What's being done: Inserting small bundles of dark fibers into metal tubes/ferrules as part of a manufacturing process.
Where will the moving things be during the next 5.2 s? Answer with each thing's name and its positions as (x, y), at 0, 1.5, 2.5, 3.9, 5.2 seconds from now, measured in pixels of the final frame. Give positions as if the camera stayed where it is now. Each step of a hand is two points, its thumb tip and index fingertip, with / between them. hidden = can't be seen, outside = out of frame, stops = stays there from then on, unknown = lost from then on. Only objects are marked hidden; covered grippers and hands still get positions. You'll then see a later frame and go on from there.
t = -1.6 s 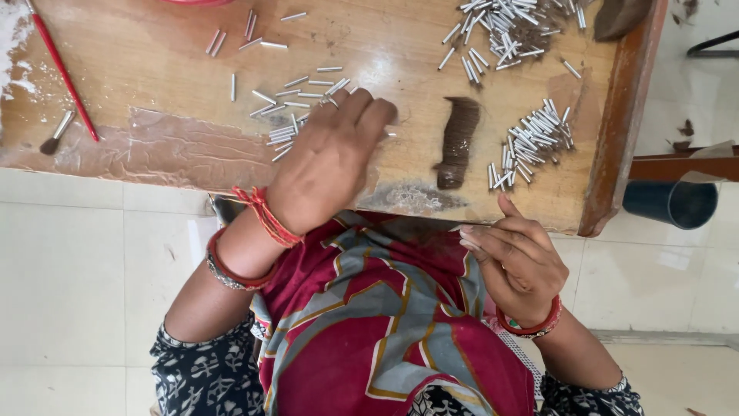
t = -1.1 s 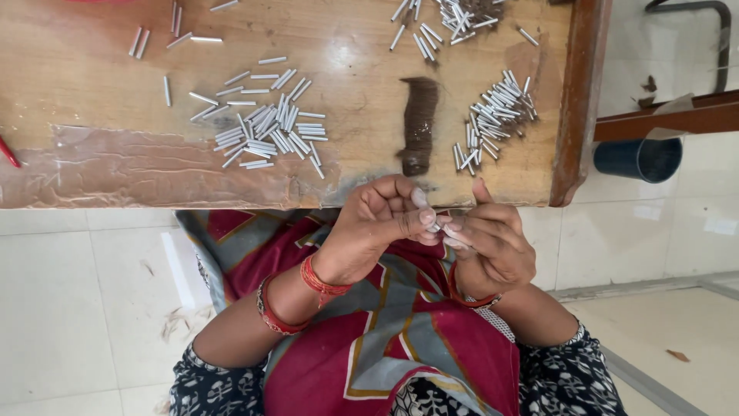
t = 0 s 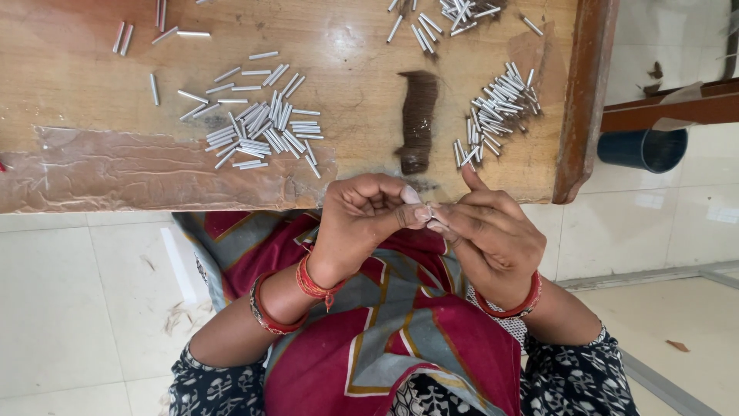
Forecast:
small tuft of dark fibers: hidden hidden (428, 181) (416, 212) (425, 217)
left hand: (416, 210)/(414, 198) (390, 182)/(385, 120) (423, 176)/(422, 158) (409, 220)/(401, 203) (337, 136)/(345, 117)
right hand: (442, 225)/(436, 207) (479, 198)/(453, 182) (441, 201)/(437, 193) (430, 219)/(426, 215) (445, 225)/(436, 217)

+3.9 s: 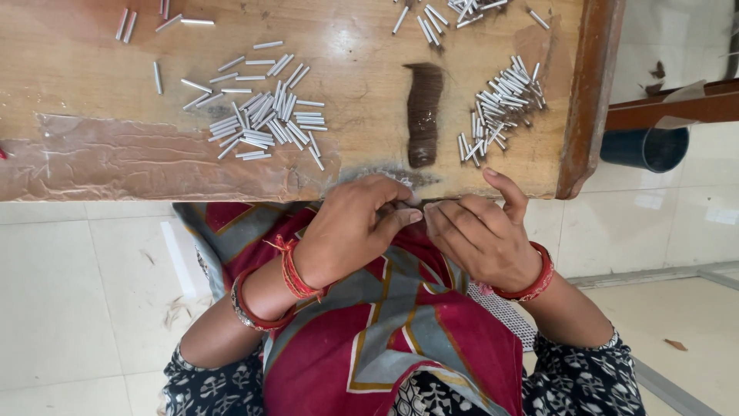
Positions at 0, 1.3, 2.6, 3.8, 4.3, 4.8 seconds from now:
silver metal tube: (311, 103) hidden (436, 210) (440, 225) hidden hidden
left hand: (414, 215)/(406, 197) (342, 129)/(350, 110) (418, 205)/(415, 191) (425, 220)/(418, 212) (421, 151)/(422, 139) (421, 169)/(426, 153)
right hand: (435, 214)/(431, 210) (450, 220)/(441, 212) (450, 218)/(445, 202) (451, 232)/(445, 214) (472, 195)/(448, 179) (450, 204)/(437, 192)

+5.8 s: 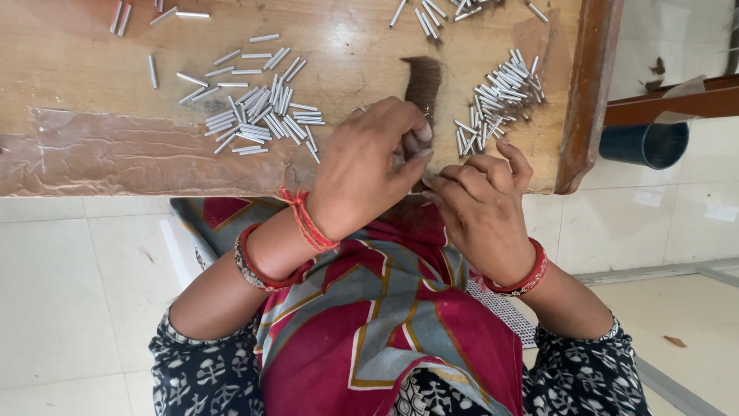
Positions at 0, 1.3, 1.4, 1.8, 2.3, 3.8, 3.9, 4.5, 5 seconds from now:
silver metal tube: (304, 106) (304, 106) (304, 106) (360, 154) (432, 216) (435, 209) (436, 209) (436, 213) (432, 218)
small tuft of dark fibers: (423, 181) (426, 209) (425, 206) (427, 210) (437, 212) (433, 203) hidden hidden hidden
left hand: (422, 157)/(416, 137) (415, 217)/(413, 214) (393, 197)/(394, 191) (292, 114)/(291, 101) (422, 210)/(426, 191) (419, 209)/(411, 195) (419, 210)/(414, 198) (418, 209)/(412, 201) (420, 214)/(410, 210)
right hand: (438, 198)/(428, 181) (447, 222)/(433, 206) (449, 218)/(437, 205) (448, 216)/(440, 204) (453, 224)/(454, 214) (446, 221)/(443, 201) (443, 225)/(440, 205) (447, 222)/(442, 202) (451, 229)/(439, 211)

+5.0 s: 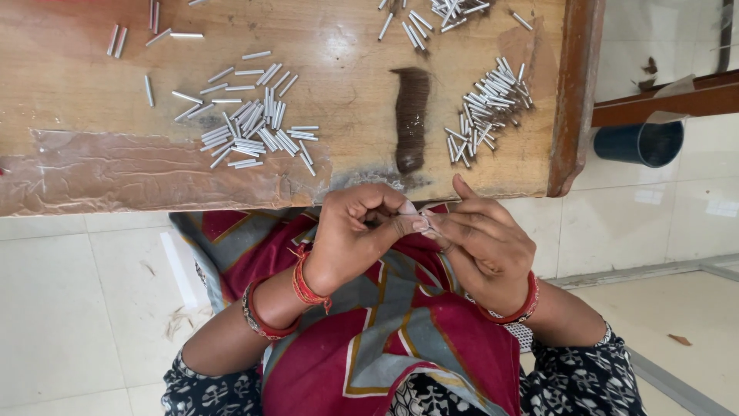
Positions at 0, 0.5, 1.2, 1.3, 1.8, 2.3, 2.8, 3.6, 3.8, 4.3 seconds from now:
small tuft of dark fibers: hidden hidden hidden (421, 184) (423, 187) (410, 195) (419, 208) (423, 211) (423, 211) (436, 225)
left hand: (415, 220)/(405, 217) (409, 164)/(412, 154) (416, 181)/(417, 156) (414, 176)/(416, 155) (414, 172)/(419, 148) (390, 180)/(376, 164) (400, 217)/(401, 205) (313, 140)/(313, 135) (296, 131)/(298, 120) (417, 218)/(419, 208)
right hand: (446, 235)/(433, 217) (466, 199)/(438, 188) (430, 203)/(429, 193) (434, 199)/(428, 193) (435, 205)/(426, 198) (430, 207)/(420, 193) (430, 218)/(427, 216) (442, 221)/(437, 210) (444, 220)/(437, 208) (449, 236)/(445, 226)

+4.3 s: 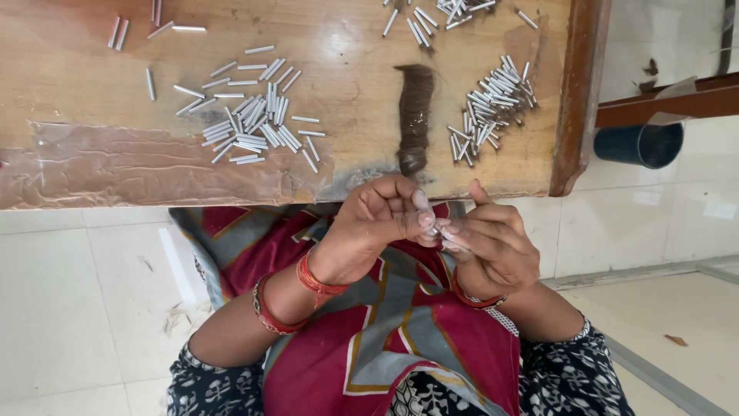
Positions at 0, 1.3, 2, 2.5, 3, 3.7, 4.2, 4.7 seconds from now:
small tuft of dark fibers: hidden hidden hidden hidden (429, 184) (412, 195) (419, 212) (420, 220)
left hand: (421, 217)/(423, 207) (415, 216)/(410, 202) (411, 162)/(415, 150) (420, 177)/(419, 156) (419, 186)/(420, 153) (386, 181)/(374, 165) (400, 223)/(403, 212) (411, 229)/(411, 229)
right hand: (452, 236)/(449, 225) (443, 234)/(444, 204) (457, 205)/(428, 188) (442, 206)/(430, 196) (439, 206)/(430, 200) (427, 206)/(422, 196) (433, 220)/(427, 217) (440, 235)/(426, 219)

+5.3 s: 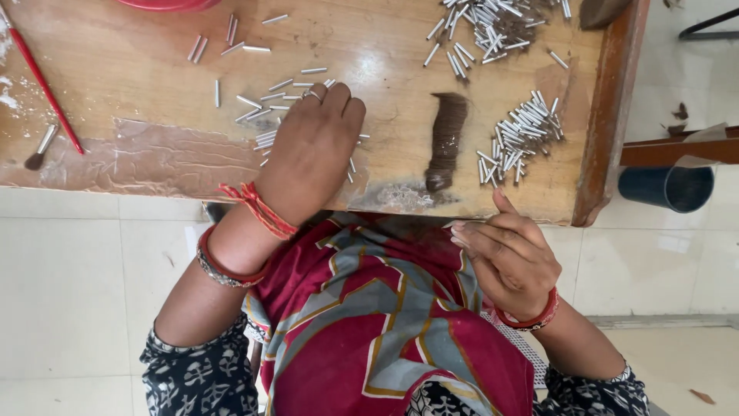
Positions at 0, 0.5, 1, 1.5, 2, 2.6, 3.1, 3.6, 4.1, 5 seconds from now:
silver metal tube: (408, 194) (456, 240) (465, 246) (456, 230) (458, 230) hidden hidden hidden hidden hidden
small tuft of dark fibers: (448, 225) (460, 237) (456, 239) (452, 224) (453, 222) hidden hidden hidden hidden hidden
small tuft of dark fibers: hidden hidden hidden hidden hidden hidden hidden (449, 198) (445, 204) (443, 222)
left hand: (344, 137)/(348, 127) (442, 229)/(444, 217) (442, 232)/(440, 222) (437, 228)/(434, 218) (439, 231)/(436, 218) (438, 180)/(438, 162) (439, 181)/(441, 171) (439, 193)/(445, 174) (440, 180)/(444, 162) (425, 232)/(429, 222)
right hand: (467, 237)/(458, 227) (469, 246)/(471, 237) (463, 244)/(466, 231) (467, 239)/(463, 221) (465, 245)/(463, 225) (500, 201)/(486, 188) (476, 223)/(453, 204) (461, 214)/(454, 211) (455, 219)/(450, 208) (455, 238)/(452, 229)

